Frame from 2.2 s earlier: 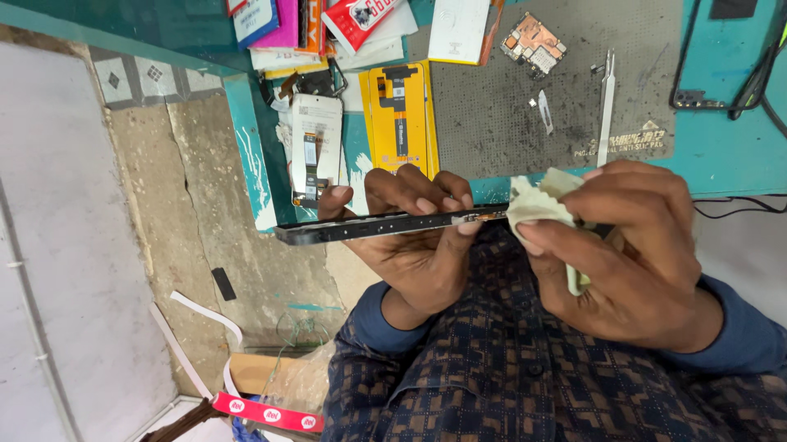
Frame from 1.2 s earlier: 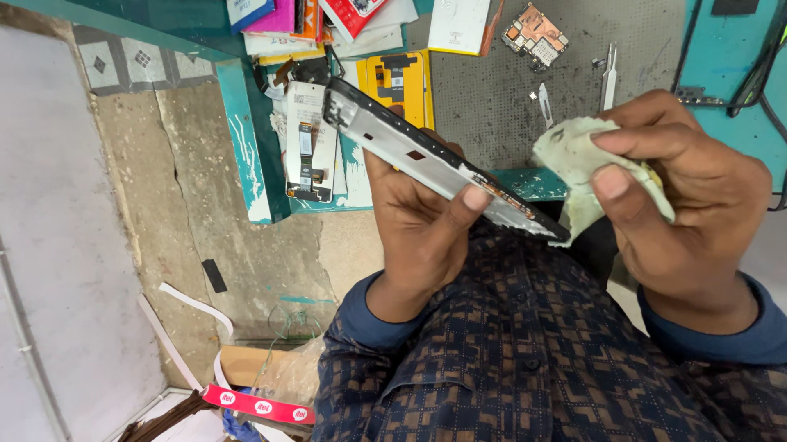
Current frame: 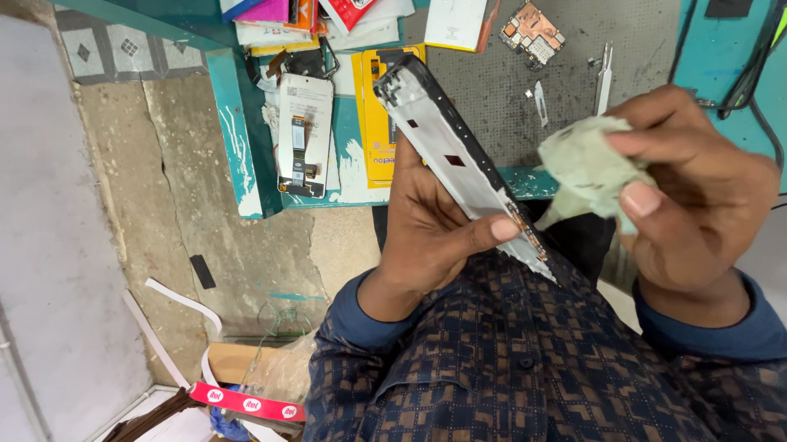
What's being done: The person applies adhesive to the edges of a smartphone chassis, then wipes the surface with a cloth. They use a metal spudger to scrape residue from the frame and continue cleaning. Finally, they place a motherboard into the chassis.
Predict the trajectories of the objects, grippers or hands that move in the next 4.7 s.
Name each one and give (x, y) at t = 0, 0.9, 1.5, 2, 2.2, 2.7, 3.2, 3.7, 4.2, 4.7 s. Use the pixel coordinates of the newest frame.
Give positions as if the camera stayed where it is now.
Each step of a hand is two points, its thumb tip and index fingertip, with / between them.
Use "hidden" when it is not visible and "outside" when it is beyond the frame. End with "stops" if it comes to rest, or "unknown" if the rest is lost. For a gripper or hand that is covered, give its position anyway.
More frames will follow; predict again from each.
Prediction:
black and silver smartphone chassis: (465, 172) (431, 180) (423, 232) (421, 237) (423, 239) (416, 214) (410, 199) (398, 232) (398, 252) (399, 214)
pale green cleaning cloth: (588, 169) (576, 237) (567, 249) (565, 258) (562, 256) (559, 239) (610, 241) (555, 250) (528, 255) (560, 239)
left hand: (508, 221)/(436, 106) (499, 215)/(380, 126) (506, 234)/(380, 193) (505, 235)/(373, 199) (496, 243)/(373, 202) (472, 205)/(346, 175) (462, 205)/(343, 160) (472, 218)/(354, 191) (480, 232)/(334, 226) (462, 204)/(335, 182)
right hand: (614, 185)/(610, 141) (555, 260)/(571, 239) (535, 240)/(541, 217) (533, 260)/(540, 231) (532, 258)/(536, 229) (533, 236)/(543, 208) (558, 237)/(591, 212) (525, 250)/(523, 218) (523, 250)/(515, 224) (521, 232)/(528, 203)

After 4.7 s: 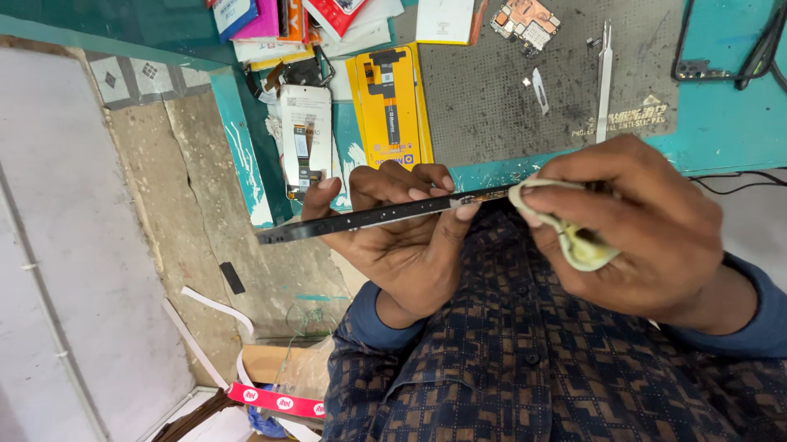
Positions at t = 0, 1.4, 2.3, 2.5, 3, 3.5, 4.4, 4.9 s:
black and silver smartphone chassis: (400, 212) (386, 267) (387, 220) (391, 236) (386, 260) (392, 232) (413, 274) (405, 264)
pale green cleaning cloth: (568, 227) (541, 230) (589, 250) (552, 246) (523, 239) (535, 248) (532, 256) (524, 253)
left hand: (465, 198)/(334, 185) (478, 266)/(330, 233) (457, 217)/(331, 179) (464, 225)/(331, 196) (477, 244)/(335, 227) (471, 218)/(344, 201) (392, 286)/(354, 255) (445, 250)/(344, 252)
right hand: (529, 223)/(532, 193) (522, 265)/(523, 240) (550, 264)/(558, 227) (528, 272)/(529, 243) (518, 255)/(512, 237) (524, 266)/(514, 240) (524, 265)/(514, 238) (506, 245)/(504, 223)

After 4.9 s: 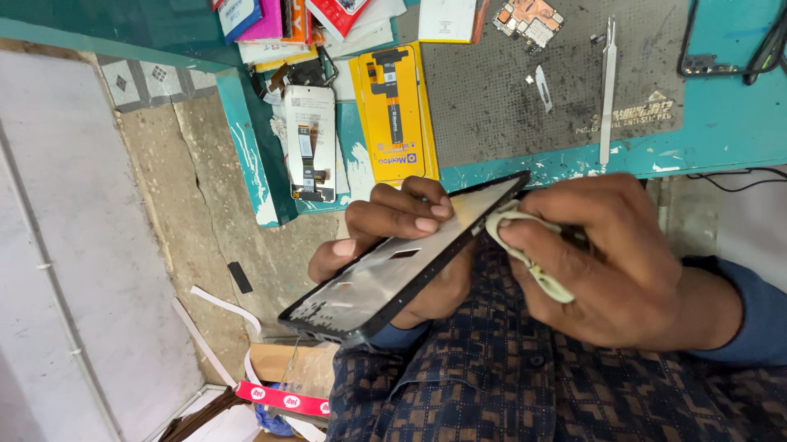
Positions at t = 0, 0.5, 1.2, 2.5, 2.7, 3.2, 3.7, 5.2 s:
black and silver smartphone chassis: (406, 262) (392, 232) (392, 264) (382, 256) (381, 254) (431, 179) (499, 189) (397, 173)
pale green cleaning cloth: (526, 252) (564, 251) (522, 255) (540, 243) (529, 244) (631, 240) (628, 307) outside
left hand: (447, 248)/(345, 249) (461, 210)/(334, 207) (413, 253)/(337, 244) (469, 236)/(334, 221) (465, 237)/(337, 225) (487, 198)/(398, 140) (538, 229)/(483, 125) (434, 189)/(378, 131)
right hand: (509, 244)/(506, 221) (531, 251)/(538, 218) (520, 237)/(513, 216) (525, 253)/(523, 229) (529, 246)/(521, 223) (601, 233)/(626, 198) (596, 313)/(627, 269) (690, 12)/(691, 6)

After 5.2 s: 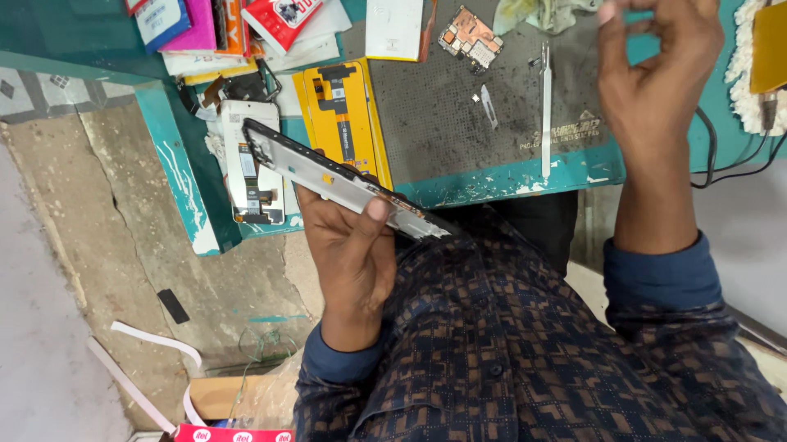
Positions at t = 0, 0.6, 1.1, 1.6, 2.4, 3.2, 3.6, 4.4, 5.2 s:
black and silver smartphone chassis: (344, 185) (361, 183) (387, 190) (418, 196) (399, 210) (400, 211) (383, 215) (339, 216) (340, 215)
long metal tweezers: (546, 113) (548, 100) (686, 184) (679, 185) (602, 306) (612, 319) (675, 191) (546, 100) (561, 103)
left hand: (385, 201)/(320, 142) (406, 203)/(331, 143) (436, 213)/(362, 149) (473, 228)/(390, 146) (463, 242)/(368, 156) (464, 244)/(369, 160) (438, 242)/(343, 162) (391, 236)/(308, 166) (395, 238)/(311, 169)
right hand: (603, 27)/(603, 21) (551, 111)/(560, 111) (672, 97)/(669, 84) (670, 202)/(672, 160) (571, 308)/(565, 280) (528, 316)/(554, 286) (636, 183)/(698, 167) (551, 163)/(558, 124) (605, 139)/(609, 133)

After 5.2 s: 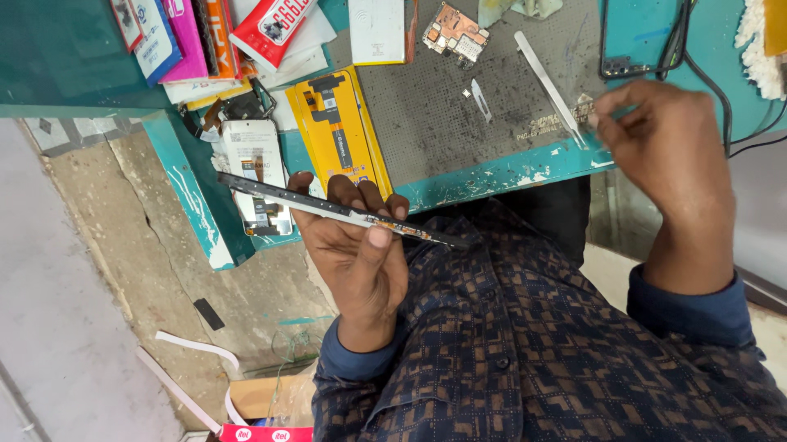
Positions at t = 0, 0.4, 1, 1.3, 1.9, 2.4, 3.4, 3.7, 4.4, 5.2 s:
black and silver smartphone chassis: (334, 211) (343, 211) (374, 207) (372, 224) (369, 236) (368, 239) (371, 242) (371, 243) (376, 245) (369, 200)
long metal tweezers: (550, 88) (550, 88) (631, 100) (582, 216) (562, 271) (560, 285) (564, 292) (562, 294) (567, 294) (580, 113)
left hand: (387, 228)/(306, 170) (395, 230)/(313, 169) (427, 226)/(335, 163) (431, 242)/(328, 178) (431, 252)/(324, 188) (430, 257)/(323, 191) (433, 262)/(328, 197) (433, 262)/(325, 193) (441, 263)/(334, 194) (410, 217)/(335, 153)
right hand: (601, 115)/(604, 108) (570, 119)/(591, 86) (642, 104)/(641, 56) (571, 242)/(569, 201) (521, 292)/(493, 245) (517, 301)/(486, 253) (516, 304)/(479, 259) (514, 303)/(482, 260) (517, 302)/(487, 255) (571, 127)/(602, 134)

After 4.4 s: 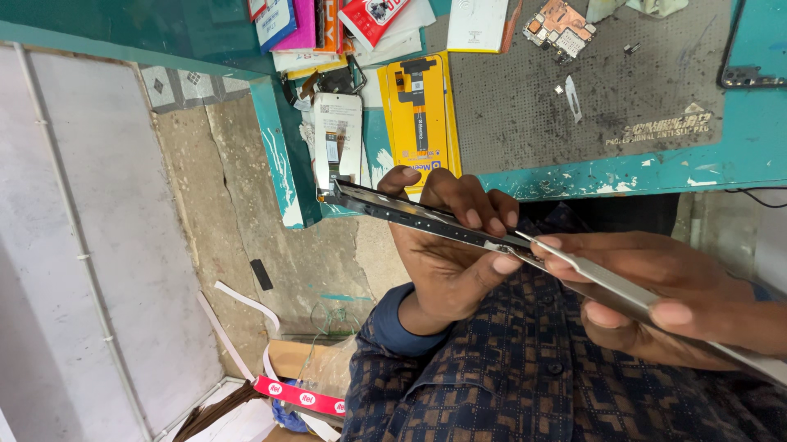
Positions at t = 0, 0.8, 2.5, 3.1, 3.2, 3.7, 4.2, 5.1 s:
black and silver smartphone chassis: (449, 228) (446, 185) (433, 181) (483, 199) (511, 201) (538, 221) (539, 230) (458, 216)
pale green cleaning cloth: (642, 7) (642, 7) hidden hidden (736, 181) (688, 193) (680, 218) (632, 256)
long metal tweezers: (658, 311) (700, 124) (653, 87) stops
left hand: (512, 258)/(416, 173) (486, 208)/(420, 135) (478, 209)/(407, 136) (531, 244)/(476, 147) (555, 262)/(512, 153) (568, 307)/(573, 159) (566, 302)/(571, 166) (517, 236)/(430, 200)
right hand: (584, 315)/(559, 260) (677, 142)/(714, 155) unknown

